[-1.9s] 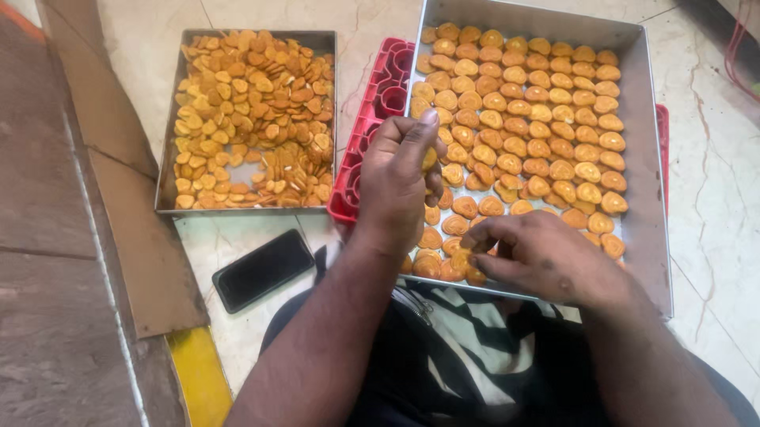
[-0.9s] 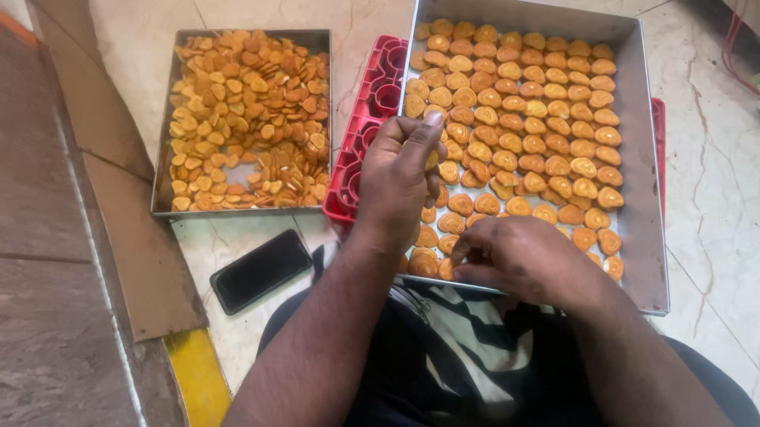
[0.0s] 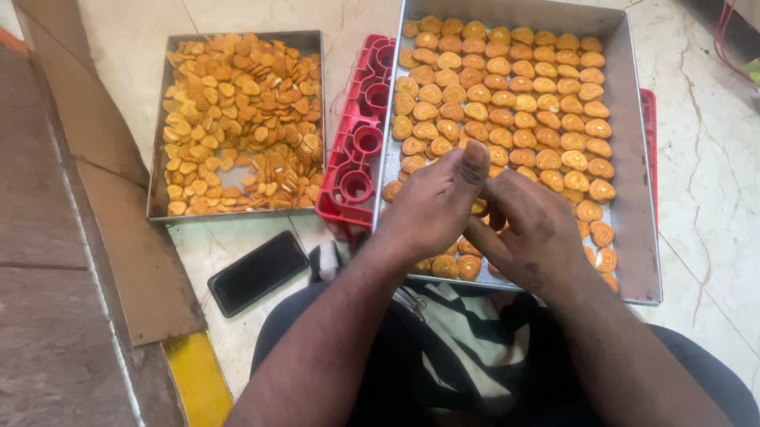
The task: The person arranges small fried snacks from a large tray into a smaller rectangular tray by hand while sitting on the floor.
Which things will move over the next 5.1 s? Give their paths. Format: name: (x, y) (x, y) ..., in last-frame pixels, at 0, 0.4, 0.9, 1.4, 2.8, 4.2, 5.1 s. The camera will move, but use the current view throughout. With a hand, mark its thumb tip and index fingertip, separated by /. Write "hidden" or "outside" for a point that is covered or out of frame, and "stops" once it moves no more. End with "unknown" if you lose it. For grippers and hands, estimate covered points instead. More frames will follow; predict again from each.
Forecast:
first handful of heart-shaped snacks: (477, 206) hidden hidden hidden (448, 194) (453, 185) (476, 213)
left hand: (477, 152)/(473, 188) (459, 127)/(450, 169) (473, 143)/(454, 170) (466, 135)/(454, 166) (457, 145)/(454, 152) (433, 132)/(458, 150) (494, 173)/(493, 179)
right hand: (457, 224)/(472, 192) (486, 235)/(480, 222) (484, 261)/(477, 246) (481, 263)/(477, 253) (518, 262)/(504, 244) (513, 257)/(508, 244) (559, 254)/(553, 235)

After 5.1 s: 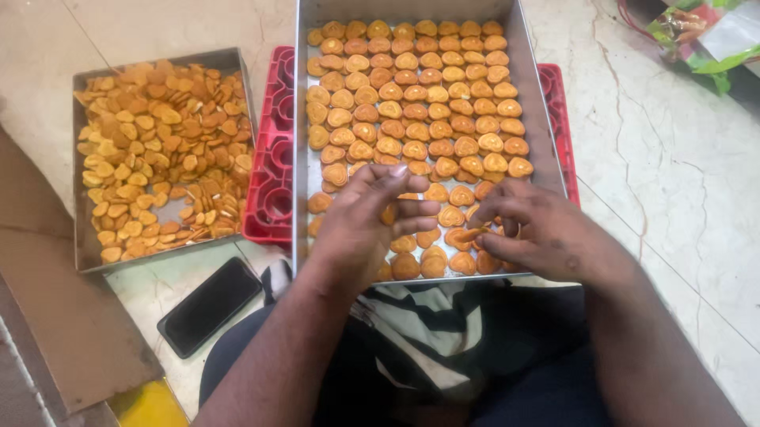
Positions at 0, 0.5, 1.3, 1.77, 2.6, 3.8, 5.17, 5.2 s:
first handful of heart-shaped snacks: (388, 213) (385, 216) (385, 212) (421, 226) hidden hidden hidden hidden
heart-shaped fried snack: (469, 234) (457, 239) (452, 240) hidden hidden hidden hidden hidden
left hand: (396, 171)/(402, 176) (393, 172)/(399, 174) (370, 160)/(406, 174) (372, 173)/(439, 171) (424, 186)/(430, 185) (166, 119)/(180, 129) (135, 154)/(138, 158) (131, 158)/(138, 157)
right hand: (482, 240)/(476, 221) (459, 270)/(457, 248) (456, 253)/(454, 235) (427, 248)/(426, 217) (497, 253)/(484, 235) (488, 230)/(487, 220) (485, 208)/(493, 197) (486, 208)/(494, 197)

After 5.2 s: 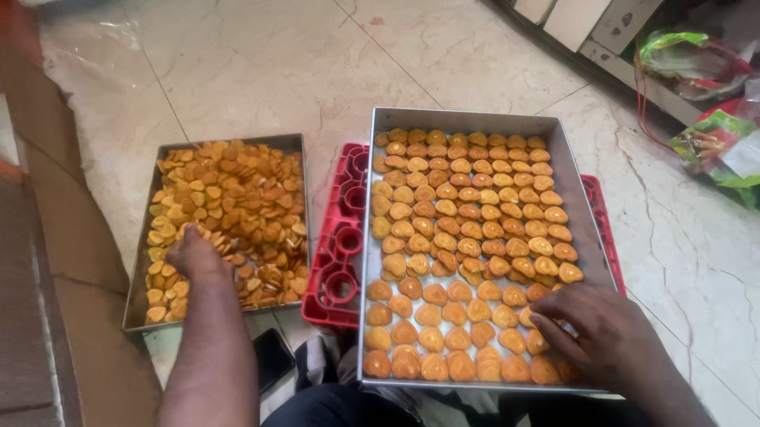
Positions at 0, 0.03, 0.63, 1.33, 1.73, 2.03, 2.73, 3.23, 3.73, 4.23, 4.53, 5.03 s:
second handful of heart-shaped snacks: (209, 240) (208, 239) (210, 226) (498, 285) (485, 300) (449, 296) (474, 316) (482, 320) (490, 324) (503, 325) (495, 321) (486, 318)
heart-shaped fried snack: hidden hidden hidden (505, 320) (538, 308) (553, 307) hidden hidden hidden hidden hidden hidden
heart-shaped fried snack: hidden hidden hidden hidden hidden hidden hidden hidden hidden (522, 343) (601, 328) hidden
left hand: (189, 224)/(189, 227) (184, 228)/(189, 226) (193, 208)/(194, 204) (493, 265)/(473, 255) (478, 266)/(464, 261) (443, 261)/(437, 253) (485, 289)/(467, 273) (493, 292)/(473, 275) (504, 299)/(486, 287) (519, 300)/(513, 300) (511, 296)/(505, 291) (510, 294)/(500, 288)
right hand: (534, 320)/(541, 308) (535, 320)/(542, 309) (532, 320)/(539, 307) (504, 337)/(512, 303) (545, 320)/(536, 302) (570, 320)/(556, 283) (583, 376)/(567, 363) (568, 371)/(562, 359) (585, 337)/(582, 324) (530, 359)/(529, 332) (605, 330)/(600, 309) (586, 370)/(579, 355)

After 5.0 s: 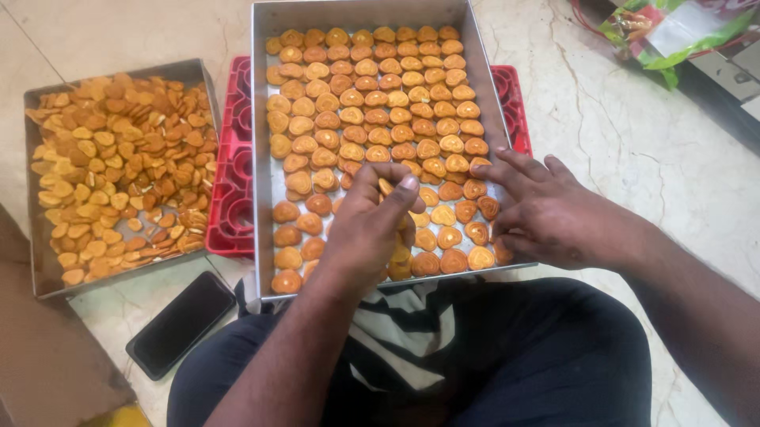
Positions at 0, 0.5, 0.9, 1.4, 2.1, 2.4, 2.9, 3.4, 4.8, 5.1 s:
second handful of heart-shaped snacks: (395, 211) (394, 215) (377, 219) (287, 183) (207, 172) (212, 175) (214, 175) (212, 164) (223, 160) (208, 167)
heart-shaped fried snack: hidden hidden hidden (303, 207) (288, 201) hidden hidden hidden hidden hidden
left hand: (412, 182)/(410, 180) (406, 176)/(407, 177) (369, 162)/(370, 166) (229, 128)/(261, 137) (165, 114)/(181, 126) (170, 116)/(187, 126) (173, 112)/(195, 125) (124, 122)/(225, 121) (148, 127)/(236, 129) (126, 124)/(214, 130)
right hand: (502, 250)/(498, 238) (501, 250)/(497, 235) (496, 243)/(492, 223) (315, 213)/(316, 199) (296, 194)/(286, 188) (292, 237)/(285, 225) (287, 253)/(285, 243) (274, 195)/(276, 177) (307, 251)/(304, 239) (306, 250)/(303, 238)

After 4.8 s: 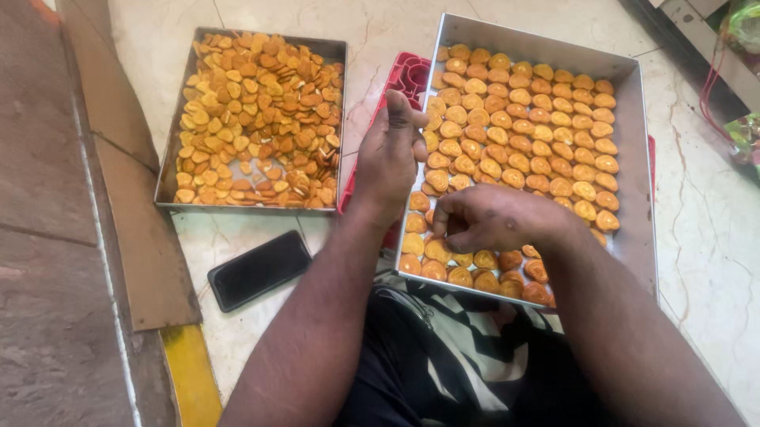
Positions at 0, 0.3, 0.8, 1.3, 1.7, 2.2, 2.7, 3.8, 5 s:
second handful of heart-shaped snacks: (417, 145) (400, 147) (407, 152) (406, 150) (417, 160) (417, 161) (418, 154) (434, 161) (517, 201)
heart-shaped fried snack: hidden hidden (421, 170) (493, 170) (470, 235) (464, 250) (463, 250) (462, 254) hidden
left hand: (389, 99)/(426, 121) (364, 90)/(410, 116) (359, 111)/(410, 122) (369, 104)/(409, 119) (416, 113)/(414, 122) (419, 115)/(420, 123) (406, 113)/(411, 118) (408, 112)/(433, 127) (515, 185)/(514, 172)
right hand: (447, 248)/(443, 237) (447, 247)/(443, 235) (427, 184)/(434, 158) (507, 185)/(500, 162) (479, 247)/(476, 224) (471, 252)/(481, 249) (473, 258)/(472, 241) (471, 254)/(465, 238) (540, 198)/(545, 169)

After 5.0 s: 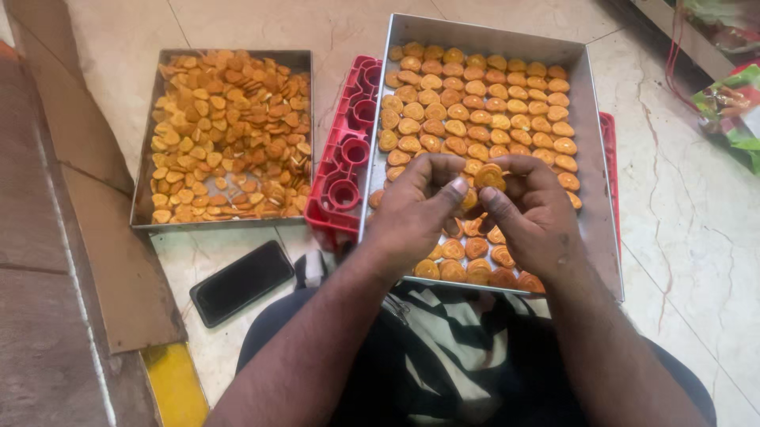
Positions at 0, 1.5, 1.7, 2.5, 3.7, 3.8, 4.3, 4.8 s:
second handful of heart-shaped snacks: (467, 197) (431, 175) (437, 173) (495, 210) (484, 239) (479, 238) hidden hidden
left hand: (463, 182)/(463, 169) (425, 158)/(419, 147) (428, 162)/(422, 149) (466, 176)/(447, 174) (456, 166)/(446, 173) (412, 140)/(405, 149) (210, 187)/(187, 176) (224, 164)/(198, 165)
right hand: (489, 192)/(492, 163) (456, 250)/(453, 236) (458, 238)/(457, 215) (497, 219)/(502, 202) (480, 249)/(474, 236) (482, 246)/(478, 234) (492, 234)/(498, 223) (493, 250)/(495, 234)

